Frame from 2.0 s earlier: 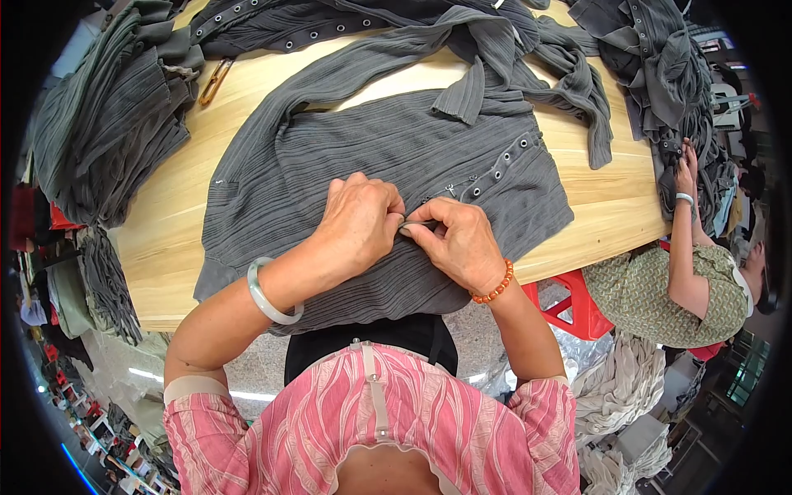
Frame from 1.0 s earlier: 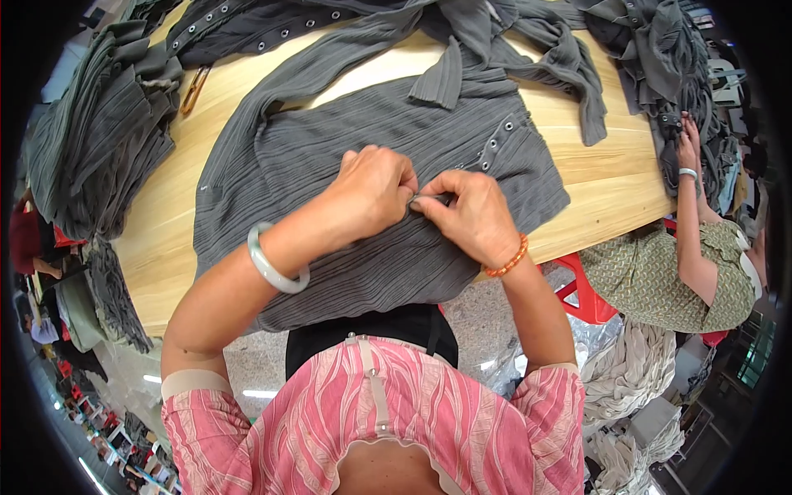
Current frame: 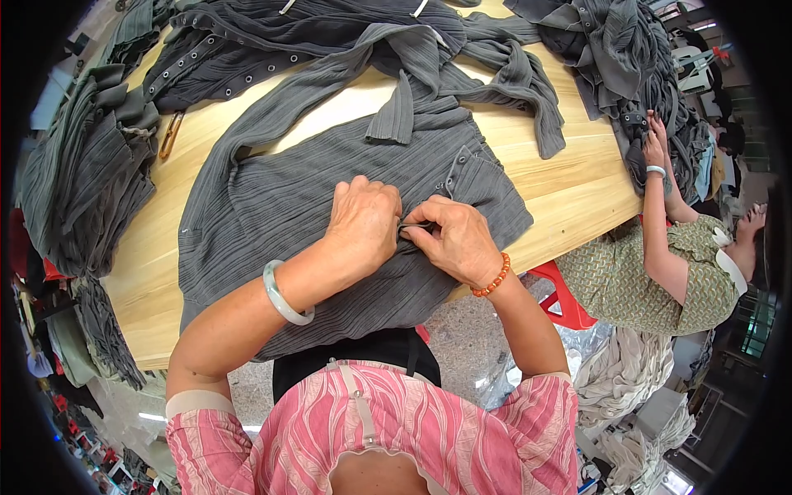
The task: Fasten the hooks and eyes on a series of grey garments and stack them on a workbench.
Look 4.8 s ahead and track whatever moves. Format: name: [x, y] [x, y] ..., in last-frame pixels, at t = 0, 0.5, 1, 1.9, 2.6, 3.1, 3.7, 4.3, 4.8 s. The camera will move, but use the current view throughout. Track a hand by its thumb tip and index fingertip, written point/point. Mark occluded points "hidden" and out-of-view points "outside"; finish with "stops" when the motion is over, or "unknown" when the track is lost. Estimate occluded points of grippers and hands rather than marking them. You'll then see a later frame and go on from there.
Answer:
grey ribbed hook-and-eye top: [353, 229] [360, 230] [358, 224] [354, 226] [363, 226] [362, 212] [355, 222] [373, 224] [370, 221]
left hand: [388, 217]/[391, 215] [371, 220]/[371, 220] [369, 216]/[369, 216] [369, 224]/[373, 214] [376, 215]/[381, 215] [418, 202]/[418, 198] [410, 195]/[405, 200] [430, 196]/[430, 188] [430, 191]/[426, 190]
right hand: [410, 230]/[412, 221] [391, 231]/[402, 223] [381, 231]/[401, 228] [389, 232]/[396, 220] [432, 224]/[436, 216] [438, 215]/[442, 209] [425, 207]/[434, 206] [453, 210]/[456, 204] [450, 203]/[458, 199]

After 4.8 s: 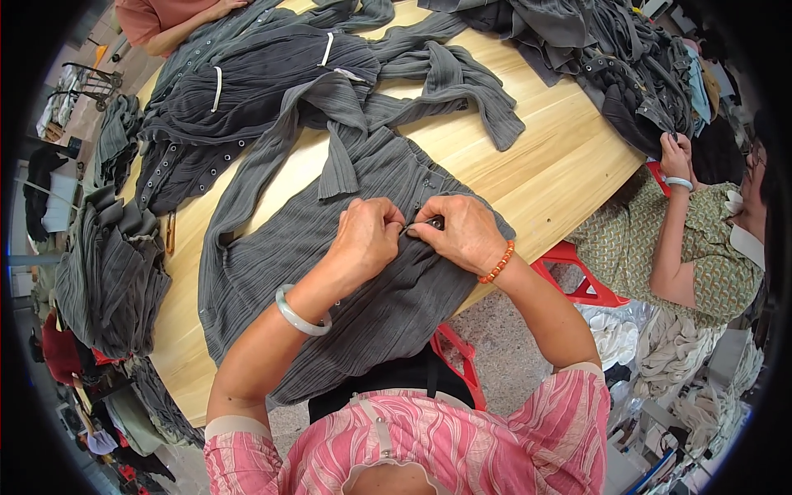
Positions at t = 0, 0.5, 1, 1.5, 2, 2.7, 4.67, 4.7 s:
grey ribbed hook-and-eye top: [346, 266] [350, 260] [351, 265] [348, 264] [351, 253] [354, 249] [364, 263] [363, 267]
left hand: [395, 223]/[393, 221] [403, 223]/[402, 220] [402, 232]/[401, 233] [414, 213]/[409, 210] [417, 212]/[418, 209] [419, 206]/[416, 204] [432, 197]/[433, 196] [431, 198]/[432, 197]
right hand: [417, 228]/[427, 220] [428, 235]/[432, 226] [413, 234]/[420, 228] [448, 221]/[448, 215] [430, 219]/[436, 212] [424, 218]/[430, 212] [451, 203]/[466, 205] [454, 204]/[468, 205]

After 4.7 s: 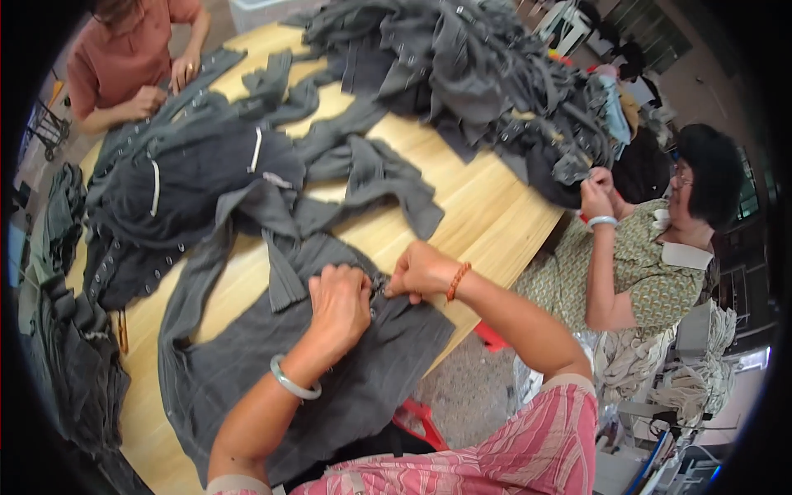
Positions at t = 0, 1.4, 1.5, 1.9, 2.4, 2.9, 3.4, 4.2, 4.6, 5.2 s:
grey ribbed hook-and-eye top: [309, 359] [284, 367] [278, 368] [281, 365] [277, 374] [277, 366] [299, 354] [291, 358] [289, 363] [295, 359]
left hand: [364, 290]/[365, 289] [291, 481]/[289, 469] [285, 474]/[286, 463] [281, 469]/[284, 458] [262, 484]/[267, 472] [205, 438]/[205, 433] [247, 454]/[234, 440] [292, 423]/[285, 413] [309, 424]/[293, 391] [316, 423]/[301, 389]
right hand: [385, 292]/[399, 291] [414, 374]/[407, 351] [417, 386]/[418, 376] [350, 386]/[341, 371] [454, 416]/[445, 400] [370, 300]/[375, 278] [513, 287]/[515, 305] [493, 310]/[490, 299] [534, 262]/[548, 249] [500, 122]/[512, 98]

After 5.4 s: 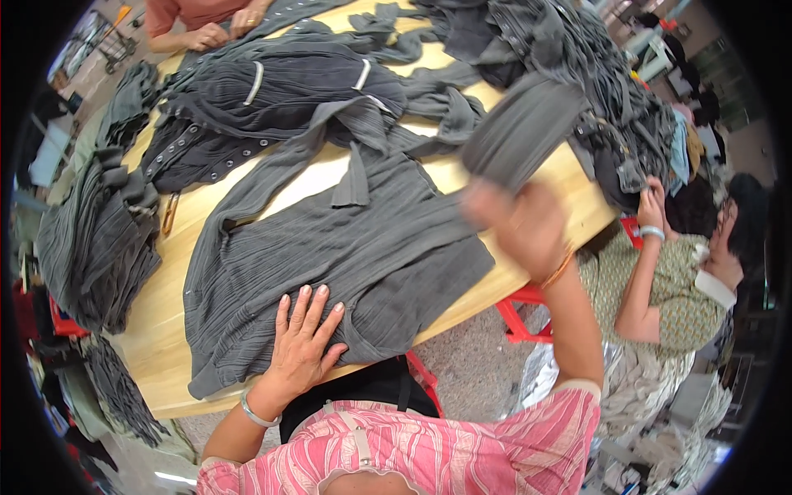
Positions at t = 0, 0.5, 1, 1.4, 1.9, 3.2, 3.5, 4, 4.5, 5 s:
grey ribbed hook-and-eye top: [340, 266] [323, 273] [342, 258] [360, 251] [360, 267] [308, 283] [291, 298] [291, 298] [362, 258] [382, 253]
left hand: [342, 348]/[340, 308] [296, 348]/[281, 310] [208, 288]/[196, 261] [200, 281]/[195, 269] [211, 311]/[199, 298] [203, 365]/[177, 337] [215, 380]/[180, 353] [215, 375]/[198, 349] [282, 337]/[240, 278] [371, 336]/[335, 288]
right hand: [483, 202]/[468, 192] [394, 308]/[388, 293] [362, 122]/[366, 113] [360, 43]/[379, 29] [482, 116]/[482, 113] [356, 302]/[323, 296] [344, 295]/[318, 268] [244, 399]/[192, 352] [379, 250]/[372, 203] [428, 216]/[431, 173]

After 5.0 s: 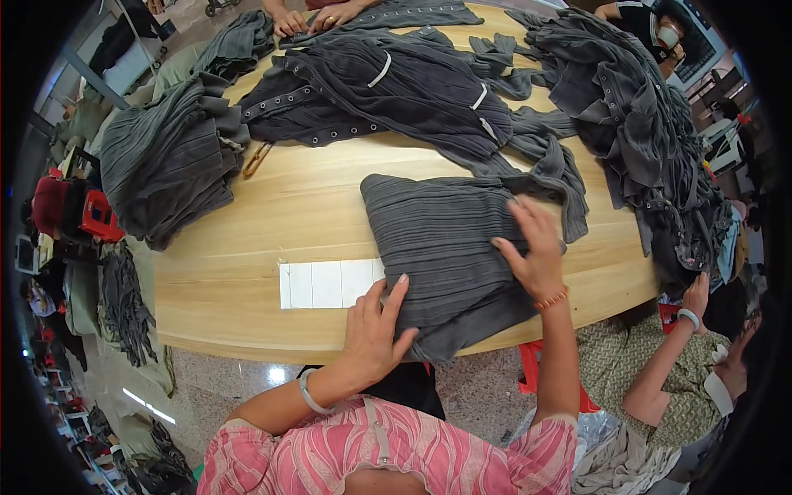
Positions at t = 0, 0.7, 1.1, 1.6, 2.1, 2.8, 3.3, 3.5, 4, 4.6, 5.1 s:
grey ribbed hook-and-eye top: [452, 260] [375, 270] [376, 259] [153, 90] [141, 133] [146, 157] [141, 133] [151, 122] stops
grey ribbed top with white inner loops: [402, 87] [402, 87] [402, 87] [402, 87] [402, 87] [402, 87] [402, 87] [402, 87] [376, 79] [409, 81] [378, 235]
left hand: [413, 334]/[399, 278] [311, 295]/[315, 275] [343, 253]/[352, 241] [137, 109]/[141, 103] [130, 149]/[138, 142] [146, 150]/[150, 146] [121, 156]/[128, 155] [142, 200]/[126, 198] [296, 101]/[308, 71] [216, 88]/[222, 77] [239, 330]/[247, 314]
right hand: [499, 239]/[514, 202] [383, 229]/[397, 208] [367, 225]/[368, 205] [132, 45]/[142, 47] [134, 105]/[140, 83] [114, 140]/[122, 122] [289, 128]/[277, 99] [454, 170]/[458, 144] [437, 146]/[438, 139] [492, 116]/[490, 116] [476, 358]/[477, 333]

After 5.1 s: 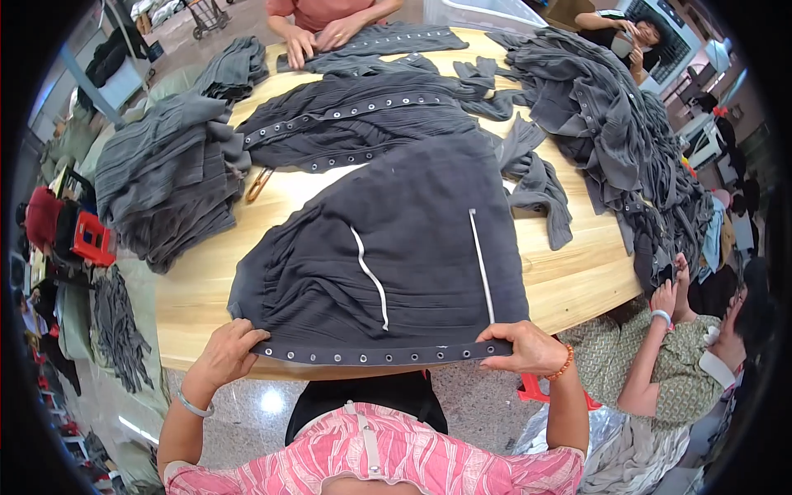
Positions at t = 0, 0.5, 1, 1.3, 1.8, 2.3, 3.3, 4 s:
grey ribbed top with white inner loops: [390, 260] [395, 254] [383, 260] [397, 297] [396, 290] [385, 259] [403, 204] [378, 264]
left hand: [254, 352]/[262, 337] [268, 270]/[263, 243] [255, 271]/[260, 255] [264, 339]/[280, 311] [350, 249]/[340, 207] [280, 175]/[277, 160] [405, 178]/[417, 156] [299, 344]/[308, 315]
right hand: [483, 367]/[482, 345] [479, 206]/[480, 178] [504, 201]/[495, 187] [521, 313]/[516, 301] [463, 257]/[458, 220] [444, 266]/[449, 227] [502, 246]/[500, 228] outside/[458, 471]

